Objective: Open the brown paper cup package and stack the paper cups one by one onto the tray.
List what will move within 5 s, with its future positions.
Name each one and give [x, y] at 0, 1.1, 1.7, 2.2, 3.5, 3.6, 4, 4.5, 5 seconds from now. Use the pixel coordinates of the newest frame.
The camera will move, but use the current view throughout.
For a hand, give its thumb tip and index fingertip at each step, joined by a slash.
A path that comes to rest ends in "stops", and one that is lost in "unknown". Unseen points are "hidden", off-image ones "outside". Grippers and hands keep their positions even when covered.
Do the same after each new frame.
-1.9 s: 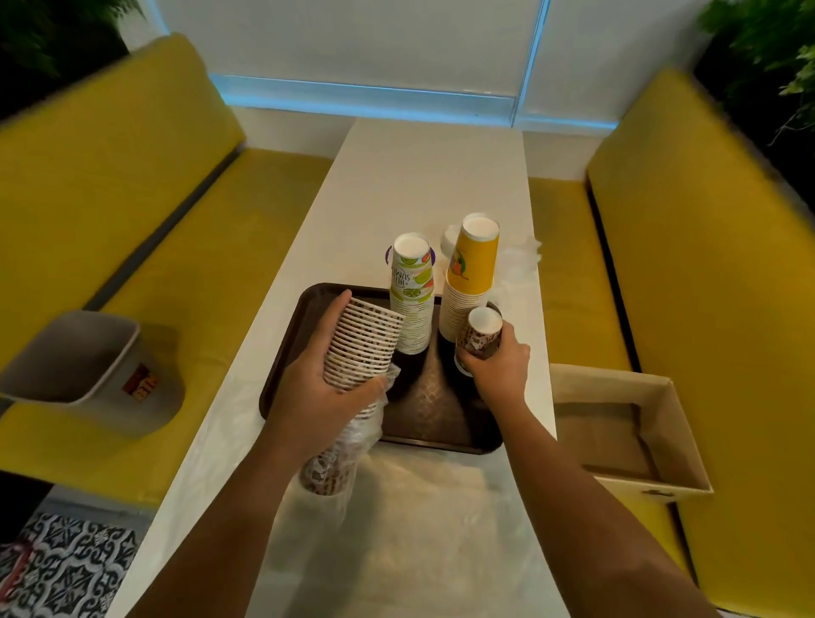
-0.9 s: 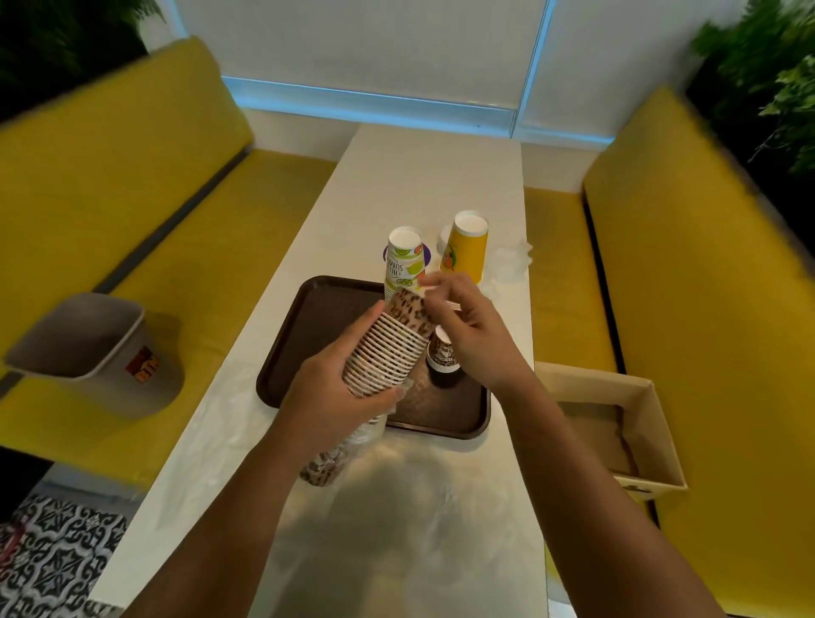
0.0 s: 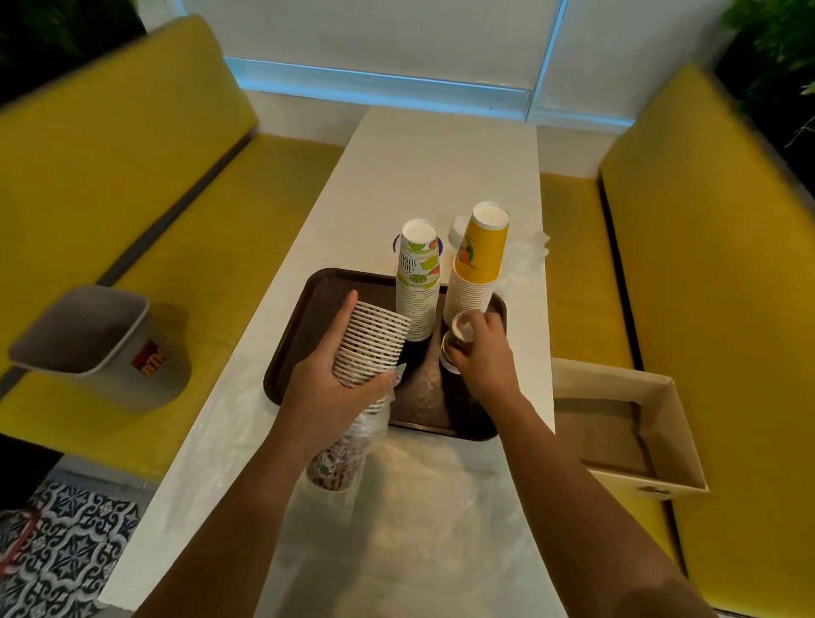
stack of brown paper cups in plastic sleeve: [358, 392] [347, 411] [355, 399] [366, 402] [363, 400] [366, 404] [368, 413] [364, 407] [359, 392]
brown patterned paper cup: [461, 340] [459, 358] [459, 358] hidden hidden hidden hidden hidden hidden
brown patterned paper cup: hidden [435, 314] [477, 309] [462, 343] hidden hidden hidden hidden hidden
brown patterned paper cup: hidden hidden hidden hidden hidden hidden [403, 330] [417, 330] [474, 298]
left hand: [394, 373]/[352, 292] [387, 396]/[352, 323] [388, 380]/[357, 312] [402, 389]/[371, 316] [400, 380]/[361, 317] [403, 385]/[367, 325] [411, 397]/[379, 330] [411, 395]/[378, 327] [399, 370]/[361, 307]
right hand: [447, 347]/[460, 316] [462, 305]/[455, 311] [458, 320]/[482, 284] [423, 320]/[417, 310] [447, 338]/[460, 318] [422, 323]/[420, 313] [423, 318]/[410, 323] [446, 322]/[453, 300] [447, 330]/[494, 266]

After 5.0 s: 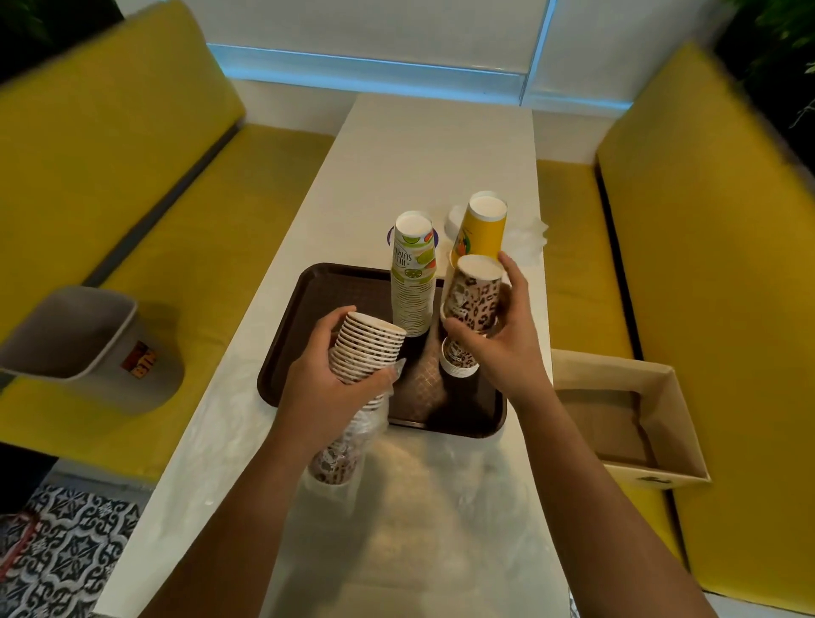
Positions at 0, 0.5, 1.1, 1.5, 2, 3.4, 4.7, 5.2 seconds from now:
stack of brown paper cups in plastic sleeve: [354, 395] [351, 401] [352, 403] [358, 418] [349, 434] [364, 396] [381, 399] [373, 399]
brown patterned paper cup: [472, 293] [454, 332] [451, 332] [451, 355] hidden hidden hidden hidden
brown patterned paper cup: hidden hidden hidden [390, 343] [442, 347] [447, 343] hidden hidden
brown patterned paper cup: hidden hidden hidden hidden hidden [424, 308] [455, 345] hidden
brown patterned paper cup: hidden hidden hidden hidden hidden hidden [405, 329] [440, 319]
left hand: [396, 371]/[354, 305] [392, 377]/[353, 314] [390, 376]/[354, 315] [410, 395]/[371, 326] [401, 396]/[349, 322] [409, 372]/[381, 315] [426, 377]/[388, 325] [416, 366]/[373, 315]
right hand: [445, 327]/[493, 258] [429, 346]/[468, 314] [437, 338]/[479, 311] [407, 346]/[401, 355] [437, 366]/[460, 286] [453, 281]/[445, 287] [418, 334]/[412, 341] [448, 334]/[467, 287]

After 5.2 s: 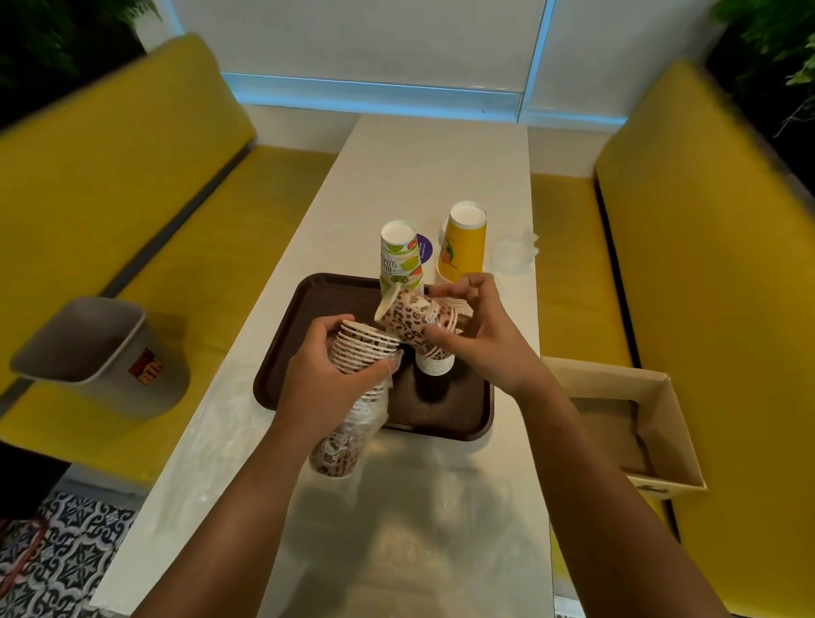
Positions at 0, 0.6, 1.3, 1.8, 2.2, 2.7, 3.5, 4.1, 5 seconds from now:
stack of brown paper cups in plastic sleeve: [353, 395] [356, 388] [357, 398] [356, 393] [356, 393] [386, 365] [371, 372] [376, 386] [372, 373]
brown patterned paper cup: [418, 320] [437, 331] [432, 342] hidden hidden hidden hidden hidden hidden
brown patterned paper cup: hidden hidden [410, 311] [429, 309] [440, 328] [445, 337] stops
brown patterned paper cup: hidden hidden hidden hidden hidden hidden hidden [434, 305] [451, 300]
left hand: [393, 363]/[355, 316] [392, 352]/[356, 308] [402, 365]/[378, 323] [394, 355]/[366, 309] [392, 351]/[363, 306] [404, 320]/[370, 294] [411, 348]/[371, 308] [414, 387]/[394, 324] [403, 350]/[364, 302]
right hand: [423, 333]/[443, 289] [430, 342]/[441, 316] [434, 287]/[430, 300] [415, 340]/[424, 259] [431, 354]/[438, 308] [374, 413]/[393, 340] [402, 346]/[425, 286] [465, 280]/[459, 302] [434, 324]/[449, 283]

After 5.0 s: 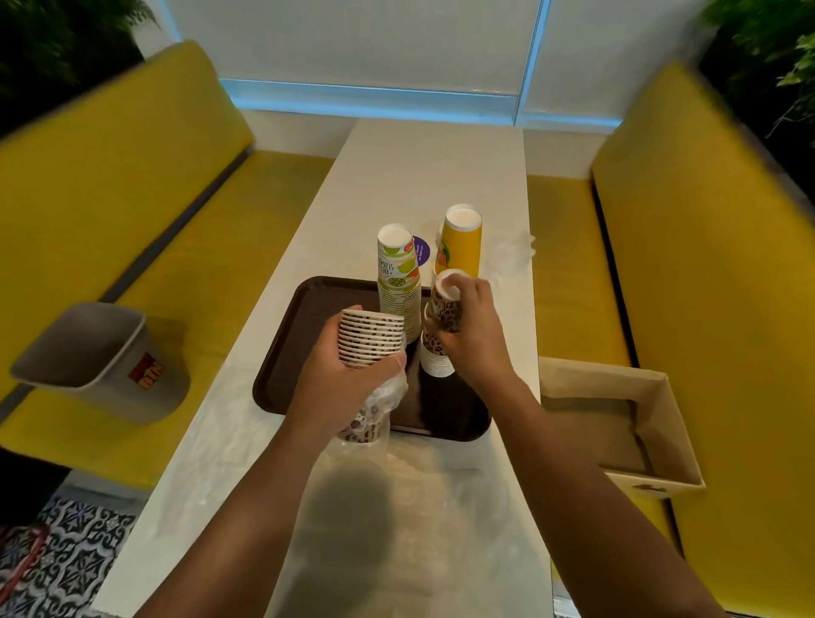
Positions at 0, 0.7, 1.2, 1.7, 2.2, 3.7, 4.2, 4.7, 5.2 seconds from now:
brown patterned paper cup: [447, 302] [441, 338] hidden hidden hidden hidden hidden hidden hidden
brown patterned paper cup: hidden [390, 322] [428, 322] [442, 321] hidden hidden hidden hidden hidden
brown patterned paper cup: hidden hidden hidden hidden [385, 327] [449, 320] hidden hidden hidden
brown patterned paper cup: hidden hidden hidden hidden hidden [376, 330] [416, 315] [449, 295] [445, 327]
left hand: [399, 352]/[361, 304] [416, 365]/[391, 324] [397, 350]/[365, 310] [399, 358]/[369, 318] [412, 371]/[391, 333] [408, 362]/[381, 334] [398, 362]/[369, 327] [402, 354]/[372, 317] [416, 358]/[391, 323]
right hand: [431, 326]/[445, 285] [410, 314]/[405, 321] [430, 341]/[448, 262] [431, 340]/[435, 307] [400, 332]/[395, 337] [391, 332]/[386, 339] [426, 322]/[445, 287] [435, 316]/[443, 286] [404, 324]/[399, 331]

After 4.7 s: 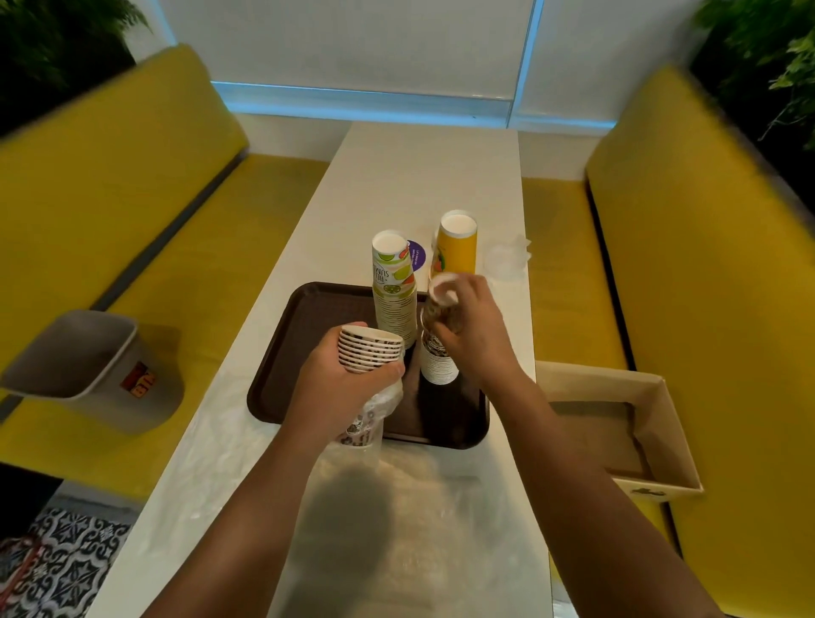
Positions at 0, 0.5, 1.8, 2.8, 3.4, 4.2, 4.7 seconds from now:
brown patterned paper cup: [444, 302] [441, 336] hidden hidden hidden hidden hidden
brown patterned paper cup: hidden [377, 339] [441, 321] hidden hidden hidden hidden
brown patterned paper cup: hidden hidden hidden [412, 325] [442, 319] [444, 339] [444, 339]
brown patterned paper cup: hidden hidden hidden hidden hidden [408, 328] [460, 295]
left hand: [397, 363]/[367, 325] [411, 368]/[386, 332] [400, 361]/[371, 321] [399, 371]/[374, 334] [396, 360]/[366, 322] [403, 369]/[376, 333] [405, 358]/[367, 317]
right hand: [431, 323]/[439, 293] [399, 334]/[395, 341] [427, 336]/[436, 302] [424, 332]/[445, 296] [432, 335]/[441, 305] [433, 308]/[446, 320] [442, 306]/[457, 262]

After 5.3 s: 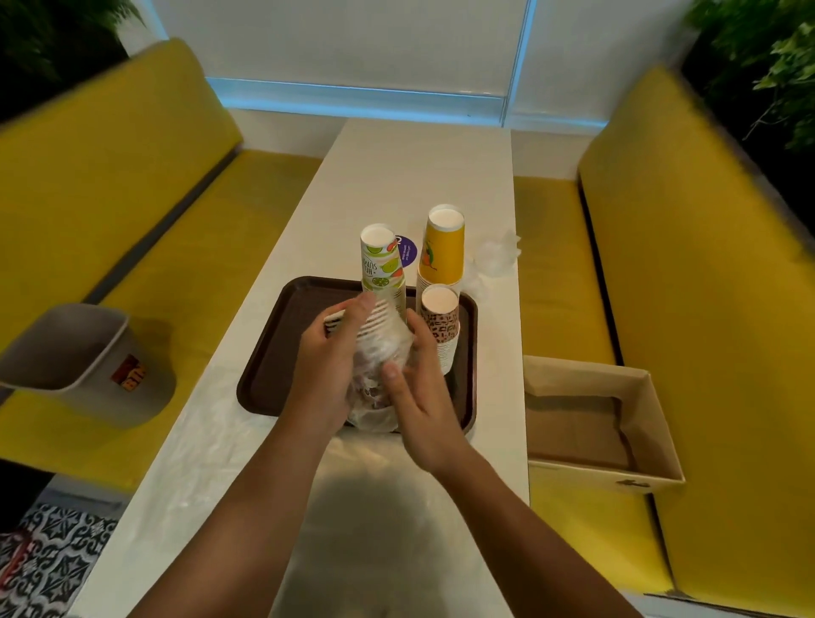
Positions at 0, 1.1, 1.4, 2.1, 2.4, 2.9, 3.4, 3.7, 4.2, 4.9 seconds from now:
stack of brown paper cups in plastic sleeve: [369, 354] [360, 361] [353, 362] [338, 353] [334, 347] [340, 352] [348, 360] [358, 355] [348, 341] [351, 349]
brown patterned paper cup: hidden [354, 333] [348, 326] [410, 275] [425, 304] [409, 308] [409, 308] [409, 308] [409, 308] hidden
brown patterned paper cup: hidden hidden hidden hidden hidden [346, 309] [360, 317] [383, 305] [424, 281] [436, 296]
left hand: [368, 298]/[372, 304] [389, 346]/[372, 316] [385, 350]/[354, 308] [362, 332]/[334, 300] [358, 330]/[330, 301] [370, 340]/[349, 306] [383, 356]/[359, 313] [391, 349]/[369, 307] [371, 320]/[350, 289] [384, 340]/[363, 303]
right hand: [384, 359]/[408, 310] [383, 319]/[372, 331] [386, 308]/[368, 316] [404, 304]/[419, 221] [416, 320]/[435, 295] [353, 317]/[353, 323] [374, 313]/[364, 325] [399, 285]/[391, 297] [414, 299]/[428, 224] [369, 316]/[370, 323]

